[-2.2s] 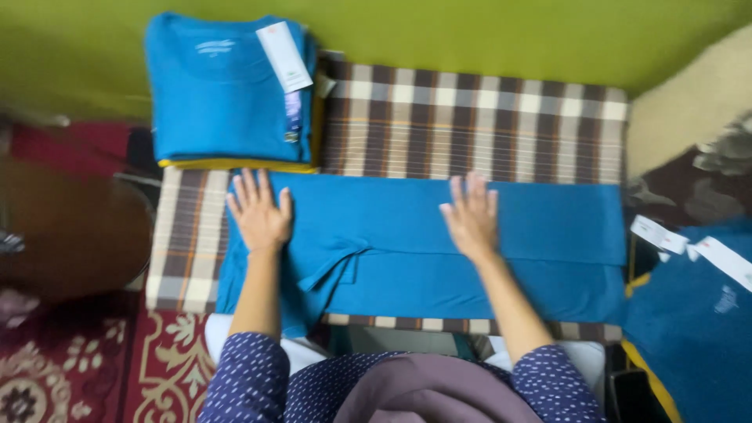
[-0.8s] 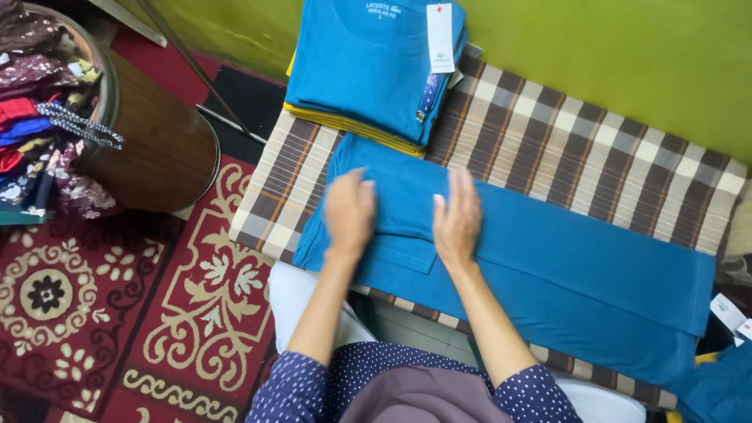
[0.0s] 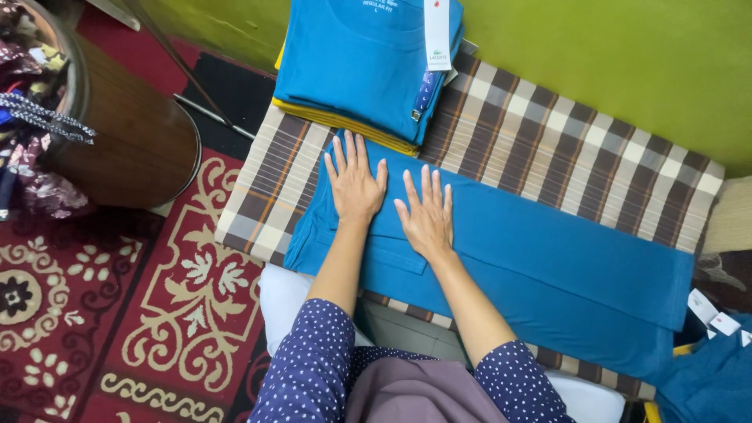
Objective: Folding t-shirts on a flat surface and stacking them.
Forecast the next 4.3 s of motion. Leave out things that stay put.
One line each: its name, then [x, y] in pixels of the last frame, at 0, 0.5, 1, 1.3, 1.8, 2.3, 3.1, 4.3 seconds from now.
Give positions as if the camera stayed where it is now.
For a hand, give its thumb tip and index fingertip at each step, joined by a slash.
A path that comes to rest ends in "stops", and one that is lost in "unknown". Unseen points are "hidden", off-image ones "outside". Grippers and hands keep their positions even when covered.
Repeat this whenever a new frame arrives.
left hand: [385, 162]/[360, 135] [383, 162]/[358, 135] [385, 160]/[360, 133] [386, 207]/[361, 169] [464, 239]/[454, 201] [385, 191]/[362, 158] [452, 231]/[449, 200] [452, 227]/[447, 195]
right hand: [396, 203]/[405, 173] [391, 209]/[393, 180] [495, 223]/[514, 198] [495, 222]/[514, 199] [498, 224]/[516, 201] [497, 222]/[515, 199] [506, 227]/[523, 200] [606, 251]/[644, 240]

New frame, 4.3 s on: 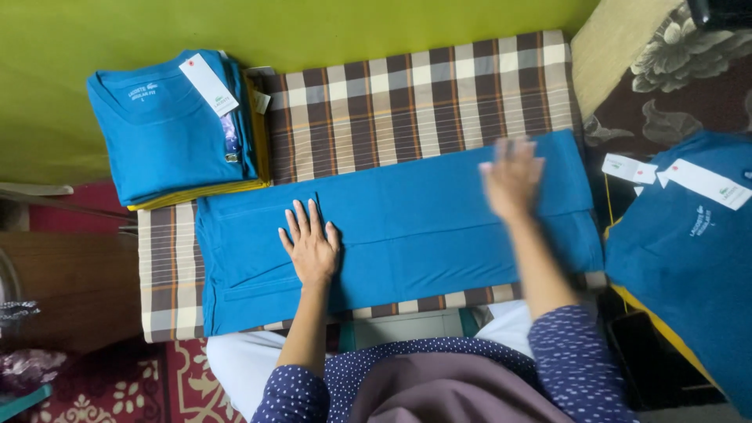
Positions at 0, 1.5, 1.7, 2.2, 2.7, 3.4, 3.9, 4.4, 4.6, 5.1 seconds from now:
teal blue t-shirt: [397, 235] [397, 235] [397, 235] [397, 235] [385, 238] [346, 246] [354, 239] stops
left hand: [330, 225]/[312, 201] [247, 291]/[221, 284] [311, 264]/[286, 248] [457, 259]/[443, 224] [477, 231]/[474, 218] [449, 222]/[439, 227] [463, 254]/[436, 229] [467, 271]/[438, 233] [454, 269]/[432, 237] [421, 275]/[411, 248]
right hand: [484, 165]/[503, 137] [476, 243]/[489, 213] [476, 236]/[495, 208] [555, 209]/[589, 198] [537, 201]/[568, 191] [494, 208]/[494, 188] [431, 187]/[435, 158] [466, 232]/[478, 203] [455, 242]/[466, 210] [434, 210]/[444, 180]

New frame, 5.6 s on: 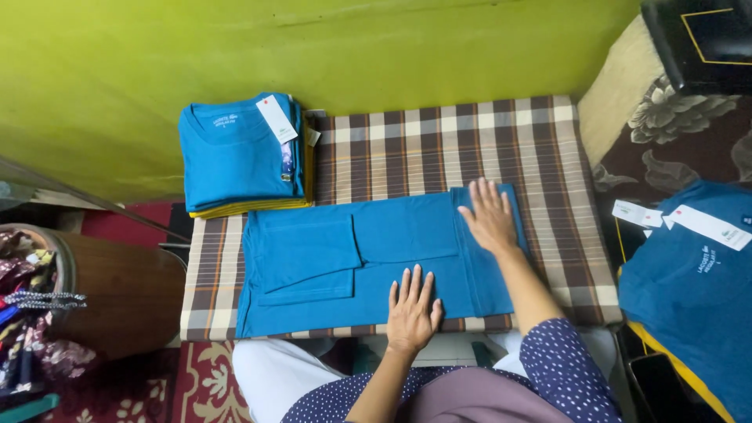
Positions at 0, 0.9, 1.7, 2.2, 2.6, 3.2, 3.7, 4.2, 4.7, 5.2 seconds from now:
teal blue t-shirt: [378, 258] [379, 250] [343, 261] [346, 263] [344, 264] [339, 260] [338, 263] stops
left hand: [440, 301]/[431, 272] [529, 212]/[498, 203] [383, 222]/[370, 213] [381, 212]/[364, 194] [415, 298]/[397, 269] [388, 297]/[377, 282] [391, 300]/[389, 286] [393, 306]/[387, 289] [403, 313]/[394, 280] [420, 308]/[397, 275]
right hand: [460, 205]/[473, 180] [514, 275]/[521, 271] [386, 313]/[383, 302] [406, 237]/[413, 210] [373, 239]/[365, 214] [399, 302]/[387, 276] [403, 266]/[399, 239] [373, 207]/[368, 190] [370, 210]/[366, 191] [404, 254]/[401, 229]

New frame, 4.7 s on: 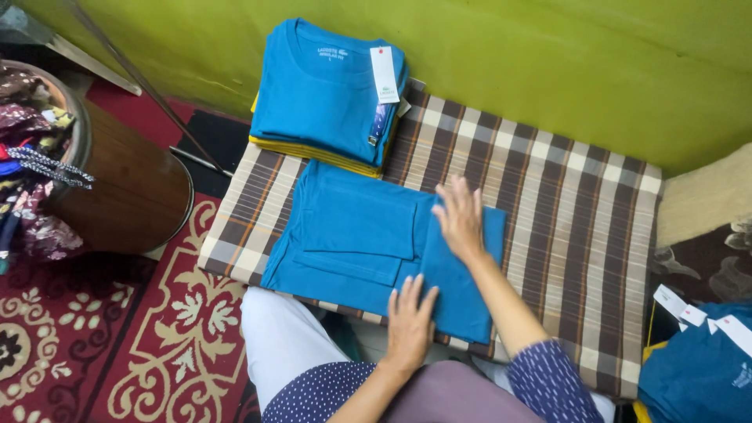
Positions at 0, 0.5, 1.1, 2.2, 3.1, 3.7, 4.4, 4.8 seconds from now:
teal blue t-shirt: [388, 250] [388, 250] [388, 250] [378, 236] [443, 253] [453, 254] stops
left hand: [427, 322]/[435, 287] [452, 326]/[440, 284] [427, 342]/[429, 308] [296, 265]/[282, 267] [479, 327]/[479, 318] [454, 228]/[453, 204] [430, 250]/[420, 218] [413, 265]/[408, 234]
right hand: [435, 207]/[437, 187] [451, 265]/[458, 239] [448, 266]/[463, 239] [314, 180]/[301, 174] [501, 218]/[509, 192] [457, 214]/[463, 189] [454, 213]/[475, 193] [407, 252]/[414, 225]

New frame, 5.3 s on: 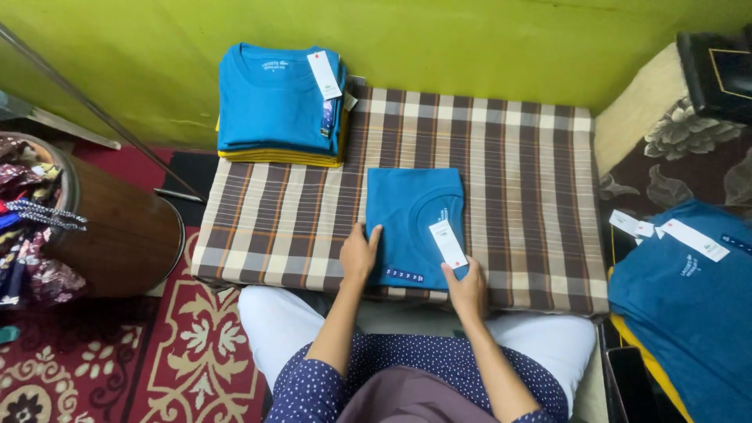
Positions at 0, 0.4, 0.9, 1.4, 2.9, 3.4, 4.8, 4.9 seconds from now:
teal blue t-shirt: [415, 228] [455, 235] [457, 241] [457, 229] [447, 246] stops
left hand: [382, 227]/[367, 227] [452, 297]/[453, 302] [442, 249]/[427, 223] [409, 214]/[391, 208] [432, 223]/[424, 199] [434, 221]/[424, 198] [451, 220]/[434, 193] [466, 239]/[458, 212]
right hand: [443, 265]/[465, 257] [515, 215]/[529, 194] [459, 257]/[478, 237] [490, 256]/[511, 258] [434, 237]/[435, 216] [453, 264]/[468, 236] [465, 229]/[485, 212] [466, 227]/[485, 210]

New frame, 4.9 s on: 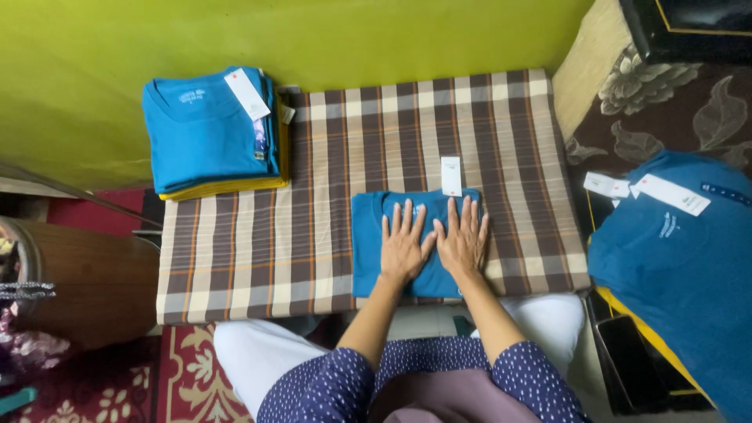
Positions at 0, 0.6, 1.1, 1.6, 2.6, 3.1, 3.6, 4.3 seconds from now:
teal blue t-shirt: [418, 243] [418, 243] [418, 243] [418, 243] [421, 241] [413, 213] [406, 235] [406, 235]
left hand: [436, 235]/[424, 207] [386, 245]/[372, 221] [422, 272]/[406, 244] [407, 265]/[387, 238] [382, 202]/[370, 201] [347, 234]/[352, 223] [402, 247]/[390, 220] [350, 270]/[343, 279]
right hand: [435, 221]/[452, 199] [397, 258]/[399, 228] [432, 259]/[429, 234] [423, 234]/[433, 208] [454, 218]/[470, 202] [491, 239]/[471, 224] [419, 246]/[420, 220] [335, 241]/[337, 212]

